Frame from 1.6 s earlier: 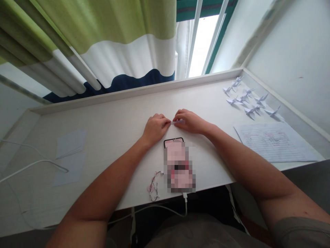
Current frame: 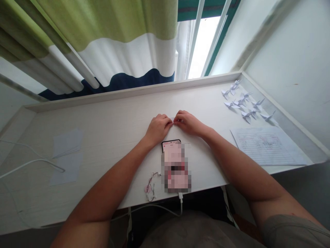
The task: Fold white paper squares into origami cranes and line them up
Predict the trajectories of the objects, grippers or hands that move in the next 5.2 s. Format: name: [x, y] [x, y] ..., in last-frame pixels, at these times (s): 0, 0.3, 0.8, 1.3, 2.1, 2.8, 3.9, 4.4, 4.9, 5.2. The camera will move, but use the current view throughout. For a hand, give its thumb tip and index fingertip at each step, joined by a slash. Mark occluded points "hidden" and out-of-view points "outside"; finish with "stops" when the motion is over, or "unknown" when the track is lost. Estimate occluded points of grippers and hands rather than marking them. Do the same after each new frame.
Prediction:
partly folded white origami paper: [173, 123] [172, 122] [173, 121] [172, 121] [173, 121] [173, 121] [175, 121] [174, 120] [172, 121] [170, 111]
left hand: [172, 123]/[172, 126] [171, 123]/[171, 126] [170, 122]/[169, 126] [169, 123]/[169, 125] [169, 123]/[168, 126] [170, 123]/[170, 124] [172, 121]/[170, 123] [173, 121]/[170, 123] [166, 115]/[165, 119] [163, 110]/[160, 110]
right hand: [175, 123]/[174, 126] [174, 122]/[174, 124] [175, 122]/[174, 124] [174, 122]/[175, 122] [177, 118]/[176, 118] [177, 120]/[175, 120] [180, 119]/[178, 122] [175, 120]/[174, 118] [175, 121]/[173, 121] [174, 112]/[176, 112]

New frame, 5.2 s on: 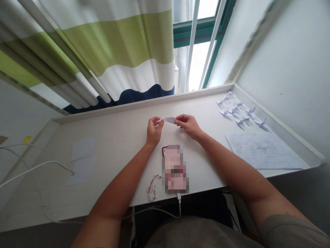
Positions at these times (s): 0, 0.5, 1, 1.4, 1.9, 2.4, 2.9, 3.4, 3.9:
partly folded white origami paper: [170, 120] [169, 122] [169, 123] [169, 126] [168, 131] stops
left hand: [164, 120]/[161, 119] [168, 123]/[167, 124] [168, 124]/[169, 127] [165, 127]/[167, 129] [166, 129]/[167, 130] [169, 133]/[168, 135] [166, 131]/[167, 134] [166, 130]/[167, 133] [166, 131]/[169, 132]
right hand: [173, 121]/[175, 121] [169, 125]/[173, 126] [170, 125]/[168, 119] [171, 129]/[168, 130] [170, 133]/[167, 134] [169, 133]/[169, 135] [169, 131]/[169, 133] stops

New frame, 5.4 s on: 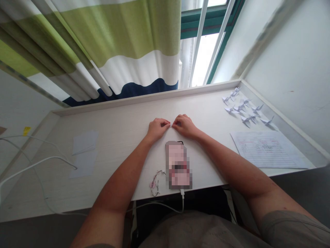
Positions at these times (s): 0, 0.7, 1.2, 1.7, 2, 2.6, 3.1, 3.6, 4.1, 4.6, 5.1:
partly folded white origami paper: [171, 125] [171, 125] [172, 125] [173, 124] [170, 117] [170, 119] [171, 121] stops
left hand: [169, 125]/[170, 127] [169, 125]/[171, 126] [170, 125]/[171, 127] [170, 126]/[169, 124] [168, 119]/[167, 119] [170, 119]/[168, 122] stops
right hand: [172, 125]/[173, 128] [173, 125]/[173, 128] [172, 125]/[173, 125] [172, 125]/[172, 125] [171, 119]/[176, 120] [168, 123]/[172, 124] stops

